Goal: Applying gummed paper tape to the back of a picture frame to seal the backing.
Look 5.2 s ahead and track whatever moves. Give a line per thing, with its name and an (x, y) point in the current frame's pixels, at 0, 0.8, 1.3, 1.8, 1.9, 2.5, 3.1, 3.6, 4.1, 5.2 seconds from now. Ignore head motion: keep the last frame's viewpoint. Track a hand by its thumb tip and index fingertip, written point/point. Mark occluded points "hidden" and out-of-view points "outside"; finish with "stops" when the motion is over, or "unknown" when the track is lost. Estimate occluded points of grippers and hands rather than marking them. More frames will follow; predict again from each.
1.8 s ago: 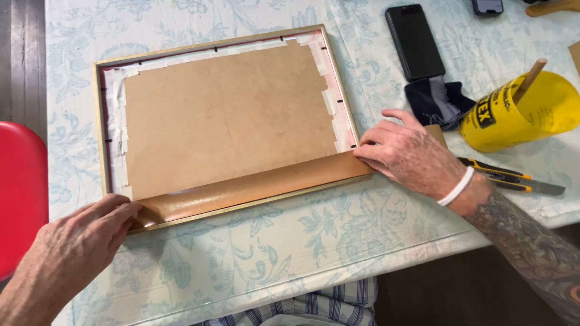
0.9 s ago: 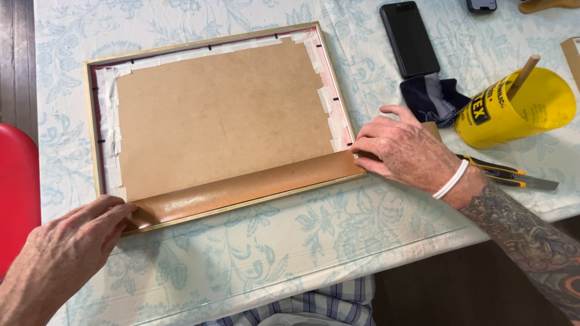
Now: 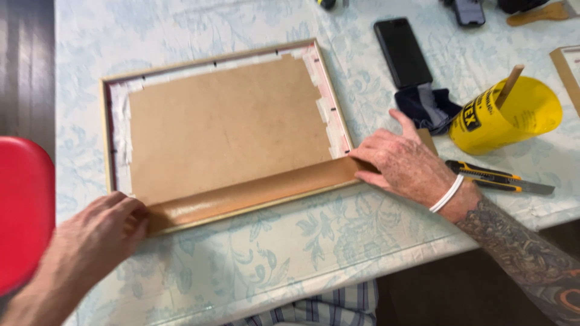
brown gummed paper tape strip: (252, 194) (293, 195) (410, 284) (424, 260) (415, 256) (392, 249) (410, 238) (415, 245) (412, 248) (419, 248)
roll of brown paper tape: (425, 139) (420, 140) (410, 154) (412, 145) stops
left hand: (147, 222)/(144, 211) (373, 174)/(367, 170) (424, 236)/(422, 230) (442, 193)/(427, 169) (445, 184)/(430, 150) (427, 162)/(416, 149) (429, 169)/(423, 151) (440, 168)/(431, 153) (428, 169)/(424, 156) (437, 180)/(434, 168)
right hand: (359, 175)/(352, 155) (403, 160)/(430, 108) (422, 149)/(410, 124) (448, 194)/(442, 174) (440, 188)/(437, 169) (444, 165)/(436, 156) (438, 167)/(439, 158) (442, 166)/(446, 161) (451, 169)/(447, 164) (442, 168)/(439, 166)

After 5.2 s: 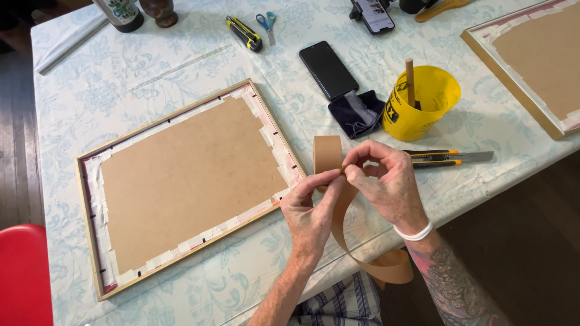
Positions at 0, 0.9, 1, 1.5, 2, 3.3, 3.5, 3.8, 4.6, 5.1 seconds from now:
brown gummed paper tape strip: (343, 243) (348, 242) (348, 242) (341, 248) (338, 248) (345, 252) (341, 262) (335, 261) (339, 262) (347, 260)
black and orange utility knife: (437, 158) (437, 158) (437, 158) (437, 158) (437, 158) (437, 158) (431, 162) (524, 164) (454, 166) (421, 158)
left hand: (345, 179)/(338, 170) (352, 182)/(348, 174) (355, 183)/(349, 175) (341, 180)/(336, 171) (327, 179)/(328, 156) (331, 195)/(335, 193) (332, 196)/(333, 180) (328, 187)/(328, 171) (325, 179)/(329, 169) (348, 187)/(340, 170)
right hand: (346, 168)/(343, 166) (350, 171)/(350, 169) (352, 173)/(352, 170) (364, 177)/(363, 168) (356, 182)/(357, 177) (407, 169)/(402, 160) (436, 175)/(421, 147) (479, 152)/(501, 142) (434, 178)/(431, 157) (405, 164)/(401, 150)

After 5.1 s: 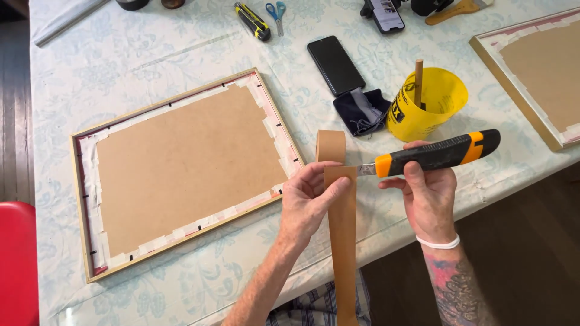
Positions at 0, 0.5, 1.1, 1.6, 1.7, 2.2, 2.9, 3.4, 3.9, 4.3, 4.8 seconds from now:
brown gummed paper tape strip: (344, 254) (342, 253) (318, 250) (317, 253) (317, 251) (327, 236) (327, 217) (341, 183) (279, 299) (259, 279) (230, 287)
roll of brown paper tape: (331, 148) (331, 148) (331, 148) (331, 148) (331, 148) (331, 148) (331, 148) (327, 146) (317, 131) (296, 122) (288, 129)
black and orange utility knife: (426, 156) (426, 158) (453, 156) (501, 154) (526, 152) (533, 170) (435, 165) stops
left hand: (350, 181)/(343, 163) (355, 185)/(346, 169) (358, 192)/(354, 181) (362, 195)/(361, 188) (359, 192)/(361, 184) (346, 183)/(348, 171) (327, 117)/(320, 106) (315, 126)/(310, 123) (283, 256)/(292, 261) (257, 268)/(272, 277) (220, 251)/(219, 282)
right hand: (409, 161)/(406, 147) (412, 164)/(408, 150) (439, 163)/(433, 144) (495, 159)/(487, 139) (533, 153)/(525, 140) (530, 163)/(518, 152) (399, 158)/(389, 135) (336, 152)/(329, 123) (326, 124)/(333, 113) (296, 111)/(330, 117) (292, 96)/(331, 126)

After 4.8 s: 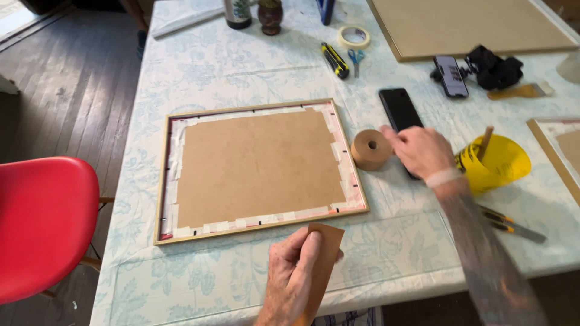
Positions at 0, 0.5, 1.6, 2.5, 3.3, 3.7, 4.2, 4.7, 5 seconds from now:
brown gummed paper tape strip: (321, 272) (289, 308) (320, 268) (277, 298) (276, 310) (291, 278) (279, 282) (366, 246) (430, 222)
left hand: (317, 239)/(311, 265) (292, 222)/(274, 198) (228, 204)/(233, 192) unknown
right hand: (381, 127)/(407, 161) (306, 234)/(301, 217) (351, 272)/(353, 252) (308, 203)/(307, 183) (329, 296)/(333, 278) (382, 272)/(373, 257) (362, 250)/(355, 238) (368, 242)/(371, 242) (437, 206)/(443, 203)

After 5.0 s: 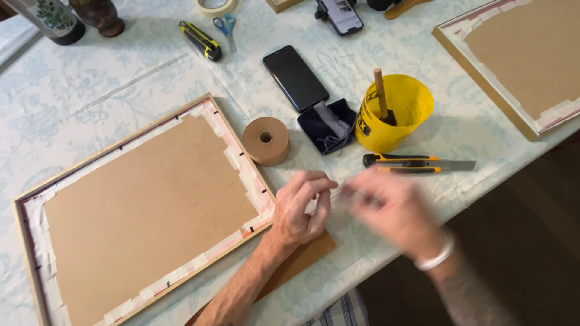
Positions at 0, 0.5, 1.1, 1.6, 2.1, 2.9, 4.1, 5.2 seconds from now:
brown gummed paper tape strip: (283, 272) (283, 272) (283, 272) (283, 272) (283, 272) (283, 272) (258, 315) outside
foam brush with wooden handle: (382, 98) (393, 106) (428, 94) (411, 98) (395, 126) (408, 134) (389, 206) (212, 322)
yellow plastic container: (392, 112) (392, 112) (392, 112) (392, 112) (383, 133) (379, 139) (382, 132) (382, 132)
left hand: (322, 187)/(332, 185) (349, 197)/(350, 190) (342, 193)/(342, 183) (349, 191)/(341, 157) (388, 168)/(353, 105) (389, 168)/(369, 116) (261, 307)/(258, 297) outside
right hand: (345, 195)/(350, 190) (378, 99)/(392, 106) (449, 79)/(438, 82) (414, 83)/(408, 94) (394, 121)/(393, 119) (395, 129)/(405, 134) (351, 226)/(367, 237) (237, 323)/outside

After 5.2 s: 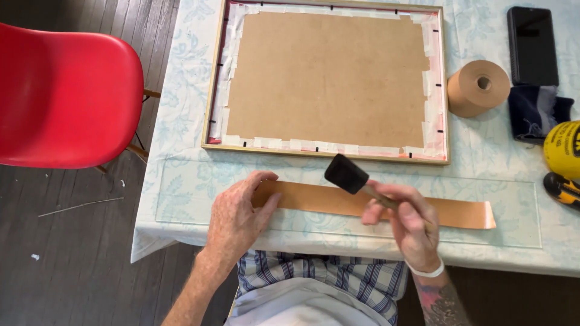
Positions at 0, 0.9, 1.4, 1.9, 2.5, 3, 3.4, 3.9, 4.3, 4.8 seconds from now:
brown gummed paper tape strip: (362, 203) (362, 199) (360, 197) (349, 198) (378, 200) (350, 199) (348, 200) (355, 200) (352, 200) (331, 194)
foam brush with wooden handle: (370, 191) (331, 194) (381, 200) (511, 211) (326, 193) (522, 222) (396, 210) outside (548, 223) (348, 180)
left hand: (276, 196)/(274, 179) (269, 197)/(272, 191) (272, 196)/(273, 192) (271, 195)/(273, 191) (270, 196)/(273, 191) (271, 197)/(274, 190) (270, 198)/(275, 192) (269, 201)/(274, 192) (266, 203)/(271, 191) (403, 258)/(377, 216)
right hand: (403, 204)/(377, 199) (327, 191)/(324, 191) (376, 196)/(378, 197) (507, 205)/(506, 208) (316, 197)/(320, 194) (518, 217)/(518, 219) (396, 213)/(394, 204) outside (543, 218)/(537, 219) (340, 198)/(333, 188)

